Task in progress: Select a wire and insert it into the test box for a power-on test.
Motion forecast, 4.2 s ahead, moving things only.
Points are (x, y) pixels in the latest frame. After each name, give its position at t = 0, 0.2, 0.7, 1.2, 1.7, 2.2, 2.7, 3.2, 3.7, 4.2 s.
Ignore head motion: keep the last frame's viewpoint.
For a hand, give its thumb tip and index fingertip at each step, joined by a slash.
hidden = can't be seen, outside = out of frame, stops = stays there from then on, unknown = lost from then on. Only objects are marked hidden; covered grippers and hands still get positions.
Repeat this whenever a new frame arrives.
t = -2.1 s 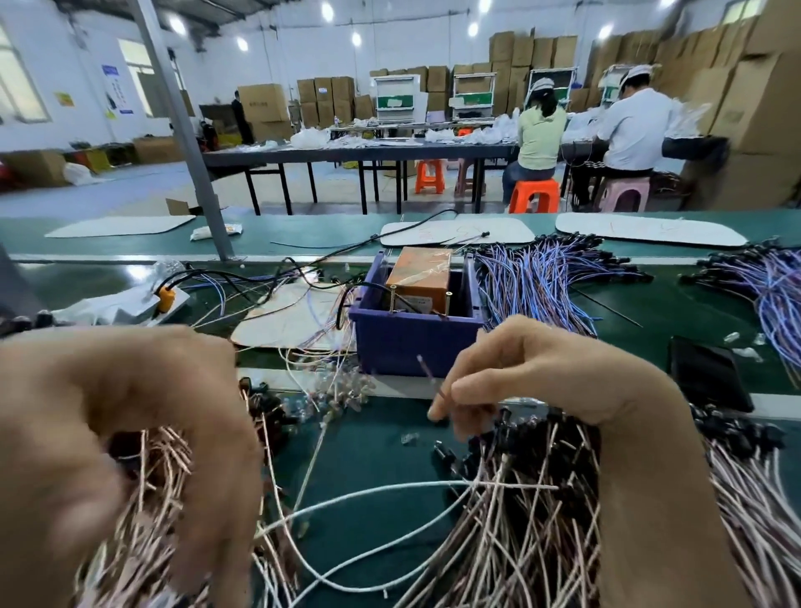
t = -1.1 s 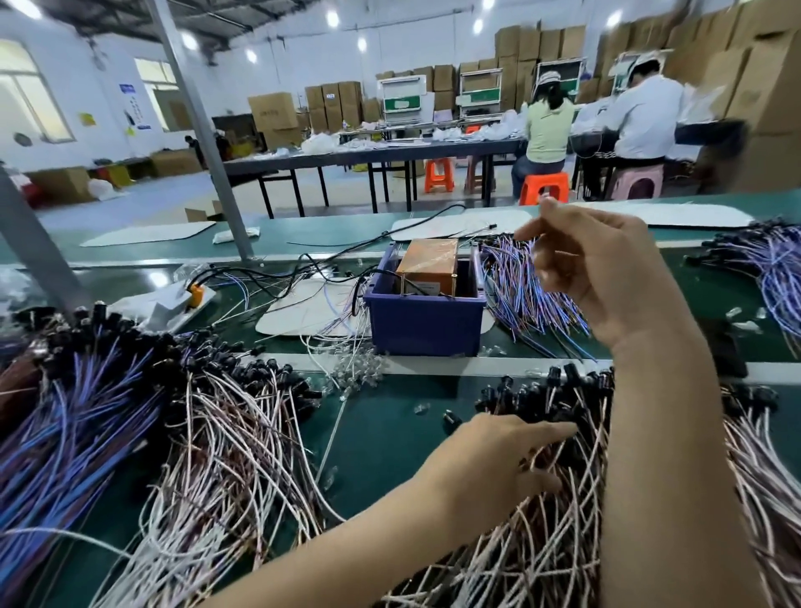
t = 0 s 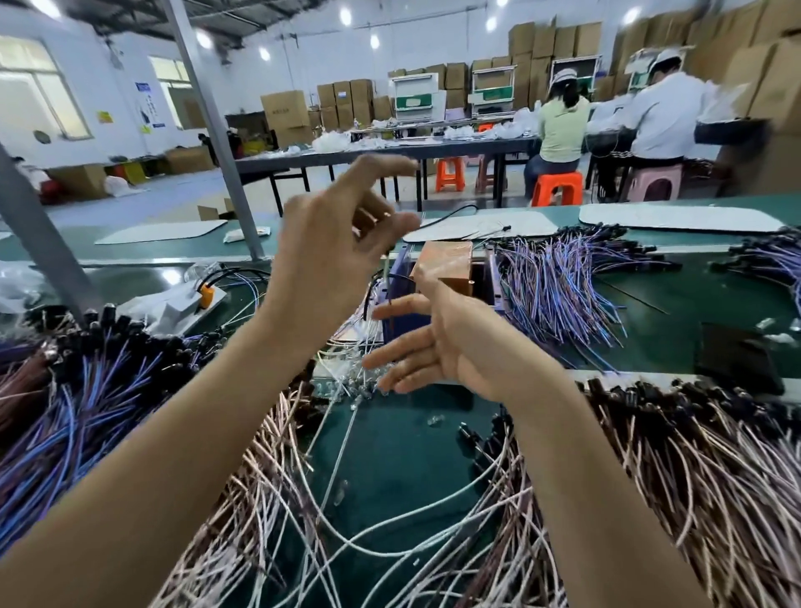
white and brown wire with black bulb socket: (365, 323) (403, 349) (534, 309) (514, 348) (455, 399) (462, 403) (470, 416) stops
left hand: (417, 217)/(416, 164) (443, 218)/(452, 202) (441, 282)/(463, 292) (315, 264)/(337, 259) (256, 257)/(250, 242) (346, 278)/(358, 259) (390, 308)/(402, 304) (410, 341)/(423, 338) (403, 344)/(411, 341) (413, 325)/(420, 324)
right hand: (407, 268)/(370, 326) (409, 293)/(400, 299) (538, 248)/(519, 241) (546, 302)/(532, 310) (472, 354)/(461, 353) (467, 363)/(456, 369) stops

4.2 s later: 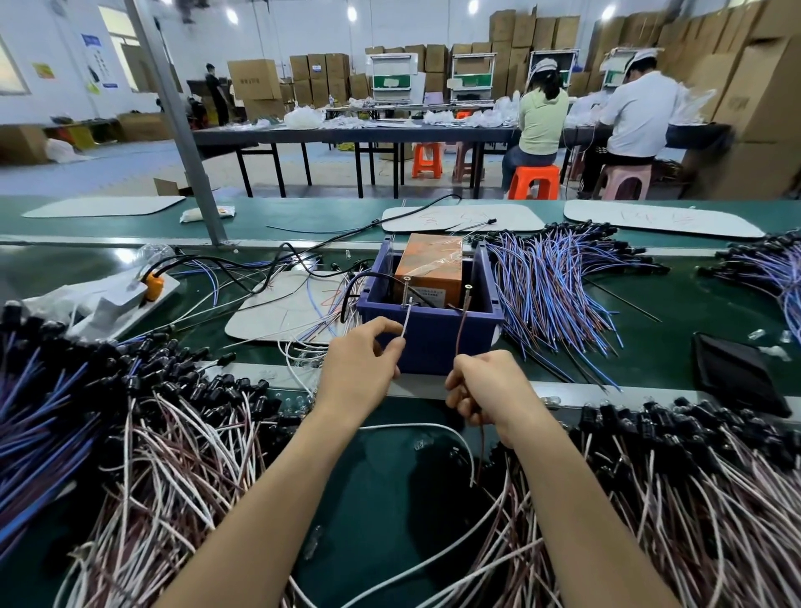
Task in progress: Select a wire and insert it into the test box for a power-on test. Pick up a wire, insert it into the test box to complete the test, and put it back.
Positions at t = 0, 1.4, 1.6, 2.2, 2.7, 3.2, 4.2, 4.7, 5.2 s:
white and brown wire with black bulb socket: (466, 445) (464, 439) (464, 442) (464, 441) (464, 442) (466, 443) (468, 445) (529, 398) (485, 594)
left hand: (399, 335)/(406, 333) (399, 309)/(400, 328) (398, 312)/(404, 338) (396, 317)/(406, 338) (395, 304)/(401, 326) (398, 302)/(406, 320) (397, 302)/(408, 322) (401, 220)/(414, 262) (353, 475)/(365, 477)
right hand: (460, 377)/(447, 388) (467, 330)/(464, 318) (466, 327)/(463, 315) (466, 322)/(465, 303) (466, 323)/(464, 306) (467, 332)/(462, 315) (467, 336)/(460, 327) (532, 256)/(523, 249) (420, 472)/(379, 461)

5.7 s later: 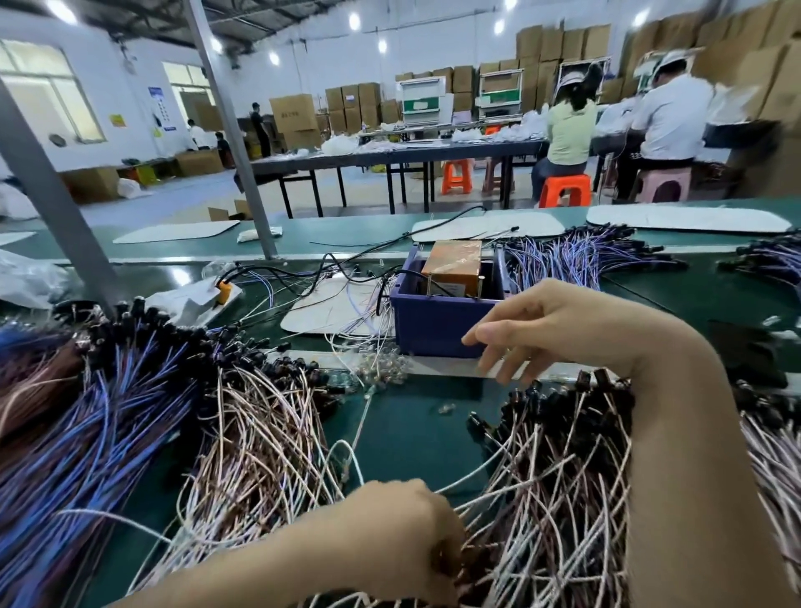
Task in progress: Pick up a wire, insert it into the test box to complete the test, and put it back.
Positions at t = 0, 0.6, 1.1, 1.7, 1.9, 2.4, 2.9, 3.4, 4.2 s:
white and brown wire with black bulb socket: (482, 501) (518, 461) (514, 426) (511, 398) (543, 412) (536, 448) hidden hidden hidden
left hand: (464, 578)/(463, 553) (516, 388)/(511, 390) (507, 399)/(532, 377) (492, 406)/(502, 400) (473, 429)/(494, 377) (485, 464)/(473, 418) (508, 507)/(483, 494) (470, 394)/(423, 417) (471, 314)/(480, 309)
right hand: (472, 330)/(462, 347) (492, 324)/(481, 330) (495, 356)/(475, 343) (517, 359)/(485, 329) (544, 374)/(512, 349) (560, 383)/(522, 352) (522, 354)/(514, 345) (487, 347)/(480, 344) (434, 253)/(413, 268)

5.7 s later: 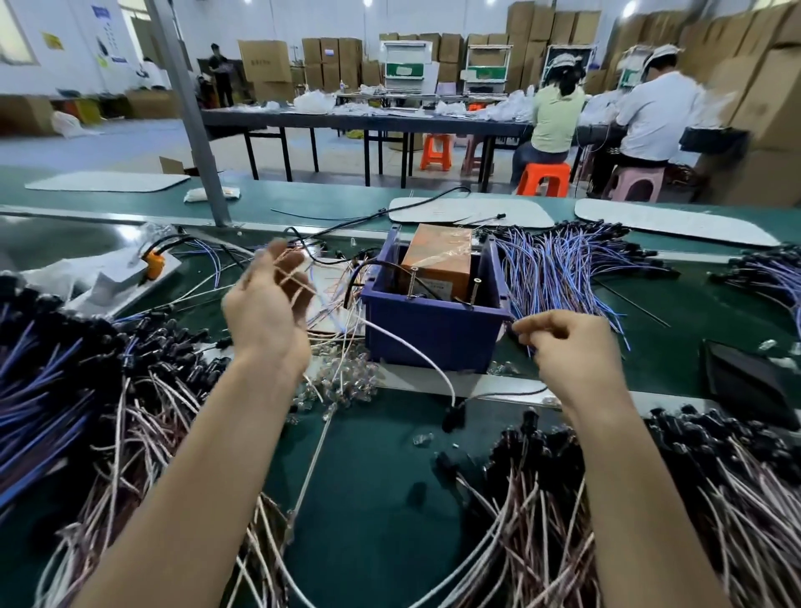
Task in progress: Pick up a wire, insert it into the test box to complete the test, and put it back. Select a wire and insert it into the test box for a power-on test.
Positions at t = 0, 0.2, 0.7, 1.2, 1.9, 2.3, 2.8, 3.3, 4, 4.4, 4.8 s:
white and brown wire with black bulb socket: (438, 371) (456, 402) (470, 401) (468, 413) (471, 406) (543, 359) outside hidden hidden hidden hidden
white and brown wire with black bulb socket: hidden hidden hidden hidden hidden hidden hidden hidden (285, 412) (288, 404) (321, 396)
left hand: (266, 252)/(286, 245) (205, 260)/(209, 245) (364, 293)/(364, 288) (374, 323)/(382, 318) (375, 286)/(378, 281) unknown
right hand: (539, 332)/(513, 329) (531, 336)/(501, 324) (495, 342)/(471, 321) (490, 329)/(474, 323) (520, 310)/(500, 309) (612, 243)/(570, 272) (569, 338)/(512, 352) (577, 304)/(525, 322) (501, 323)/(481, 341) (483, 326)/(465, 345) (433, 291)/(409, 323)

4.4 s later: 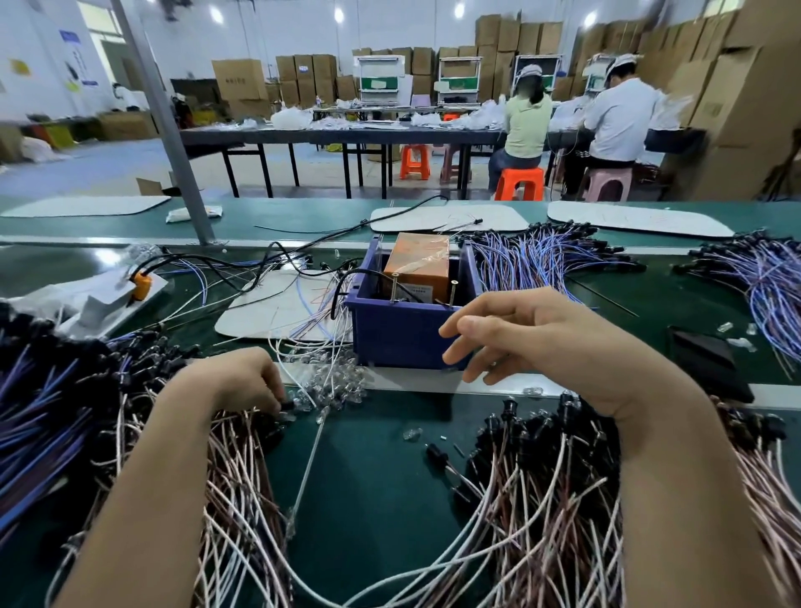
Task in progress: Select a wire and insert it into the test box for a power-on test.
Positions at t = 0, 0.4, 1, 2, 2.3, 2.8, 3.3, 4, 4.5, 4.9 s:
white and brown wire with black bulb socket: (282, 411) (314, 397) (400, 317) (403, 319) (388, 340) (380, 377) (380, 391) (382, 380) (421, 359) (446, 408)
left hand: (278, 410)/(283, 404) (376, 317)/(376, 302) (373, 340)/(366, 331) (342, 291)/(358, 290) (339, 304)/(364, 292) (152, 241)/(179, 238) (304, 336)/(312, 344) (313, 305)/(328, 306) (275, 285)/(283, 283) (343, 305)/(355, 309)
right hand: (457, 323)/(442, 341) (410, 294)/(391, 324) (470, 274)/(464, 280) (416, 379)/(423, 369) (387, 420)/(371, 391) (382, 422)/(390, 424) (399, 369)/(389, 371) (395, 391)/(407, 408) (463, 308)/(471, 352) (492, 325)/(478, 344)

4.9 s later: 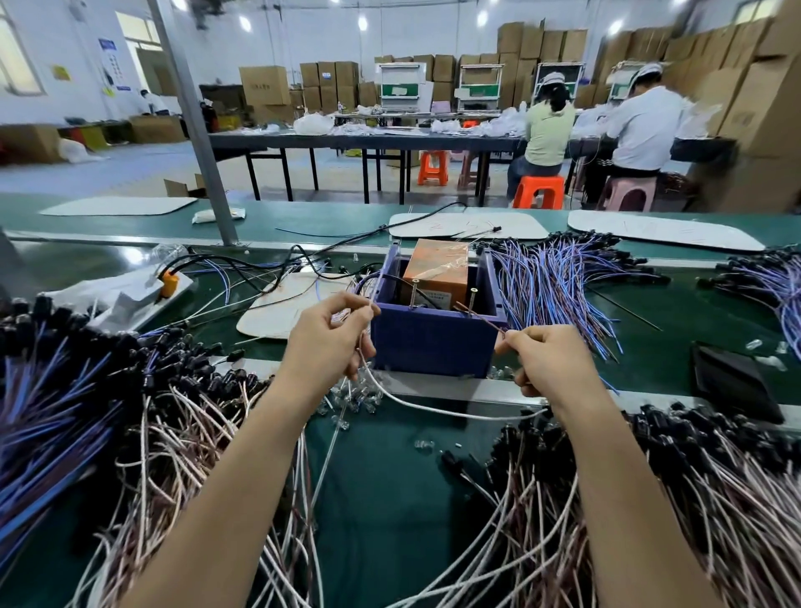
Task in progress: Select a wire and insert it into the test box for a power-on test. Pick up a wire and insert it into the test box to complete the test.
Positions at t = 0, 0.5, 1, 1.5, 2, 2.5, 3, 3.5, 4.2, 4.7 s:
white and brown wire with black bulb socket: (463, 415) (462, 433) (462, 435) (460, 437) (459, 445) (459, 446) (460, 445) (476, 437) (470, 436) (461, 451)
left hand: (364, 309)/(376, 314) (372, 341)/(379, 350) (374, 344)/(380, 353) (374, 352)/(382, 362) (388, 364)/(393, 372) stops
right hand: (511, 334)/(497, 353) (508, 343)/(496, 359) (513, 342)/(503, 362) (508, 359)/(495, 372) (507, 360)/(494, 372) (506, 357)/(493, 372) (506, 360)/(493, 375) (531, 340)/(513, 346) (536, 339)/(529, 351) (483, 342)/(474, 356)

